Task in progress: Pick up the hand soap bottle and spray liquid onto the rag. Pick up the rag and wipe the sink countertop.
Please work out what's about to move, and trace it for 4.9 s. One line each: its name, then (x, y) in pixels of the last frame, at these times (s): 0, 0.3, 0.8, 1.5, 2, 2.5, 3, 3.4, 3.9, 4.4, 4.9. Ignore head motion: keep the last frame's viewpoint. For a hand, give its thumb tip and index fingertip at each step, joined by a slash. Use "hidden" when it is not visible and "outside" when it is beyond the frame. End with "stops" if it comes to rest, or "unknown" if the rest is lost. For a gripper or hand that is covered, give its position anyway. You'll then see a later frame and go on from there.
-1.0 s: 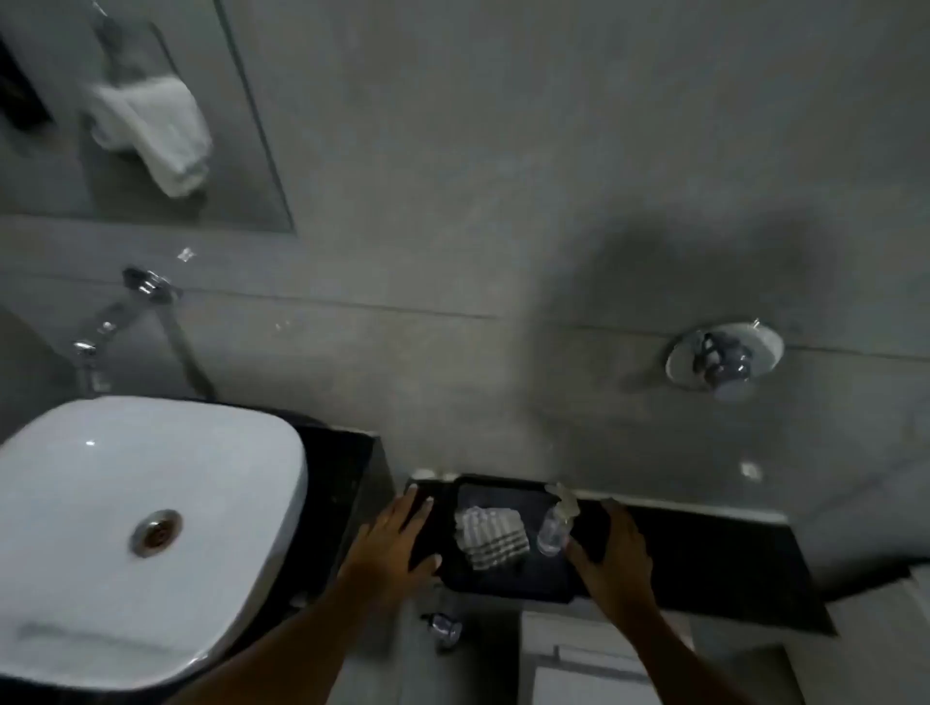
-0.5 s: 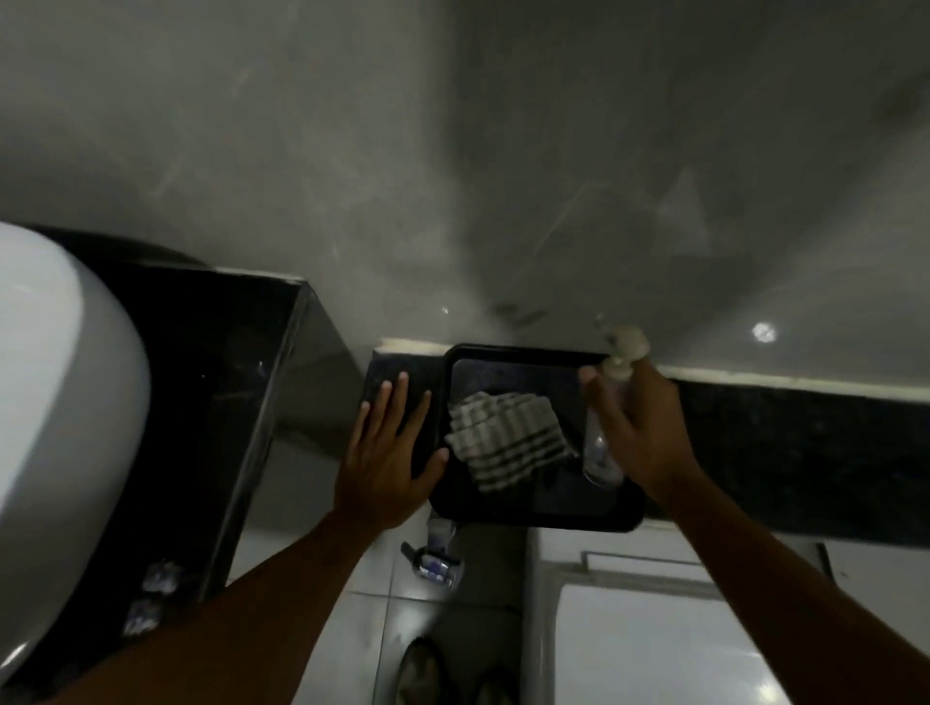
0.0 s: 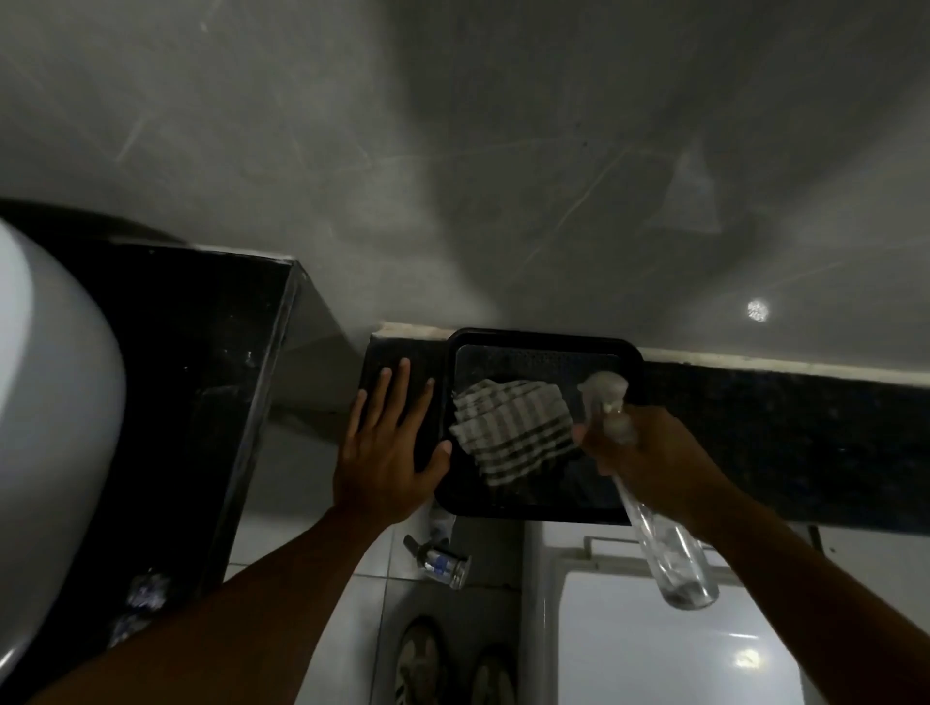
clear spray bottle: (647, 499) (650, 515) (634, 478) (649, 408) (642, 410) stops
checkered rag: (511, 429) (511, 429) (511, 429) (511, 429) (511, 429) (508, 421) (304, 432) (94, 596) outside outside outside
left hand: (444, 440)/(425, 383) (444, 442)/(425, 383) (445, 442)/(424, 382) (444, 441)/(425, 381) (488, 469)/(459, 392) (493, 472)/(490, 410) (281, 609)/(241, 485) outside outside outside outside
right hand: (574, 427)/(580, 448) (567, 441)/(583, 465) (572, 408)/(587, 434) (603, 415)/(647, 383) (510, 492)/(541, 438) (501, 438)/(526, 407) (310, 474)/(300, 389) (3, 690)/(100, 533) outside outside outside/(61, 651)

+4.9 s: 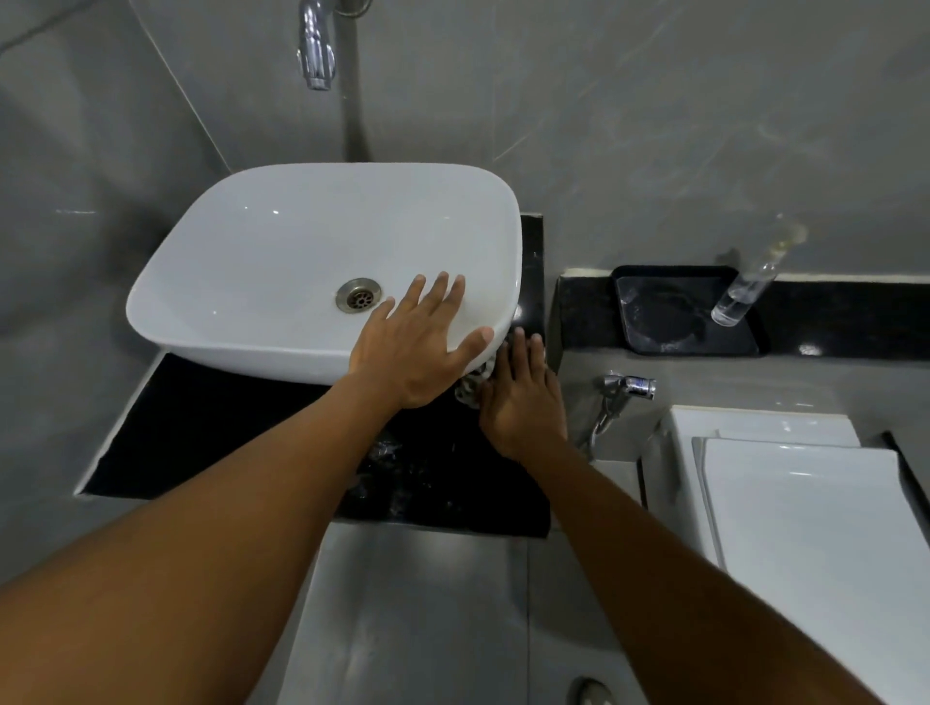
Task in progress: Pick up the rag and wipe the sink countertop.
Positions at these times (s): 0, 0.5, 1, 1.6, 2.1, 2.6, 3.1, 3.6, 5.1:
checkered rag: (482, 381) (468, 468) (454, 450) (440, 451) (153, 444) (423, 471) (191, 471) (211, 473) (527, 515)
left hand: (483, 329)/(457, 274) (482, 329)/(458, 279) (480, 329)/(457, 279) (511, 460)/(494, 406) (206, 421)/(191, 389) (477, 499)/(480, 455) (248, 466)/(242, 426) (262, 477)/(266, 438) (533, 531)/(518, 448)
right hand: (488, 380)/(510, 342) (481, 480)/(493, 433) (457, 466)/(469, 412) (431, 267)/(501, 228) (437, 269)/(502, 225) (441, 267)/(499, 232) (440, 268)/(494, 239) (452, 266)/(497, 238) (536, 529)/(525, 485)

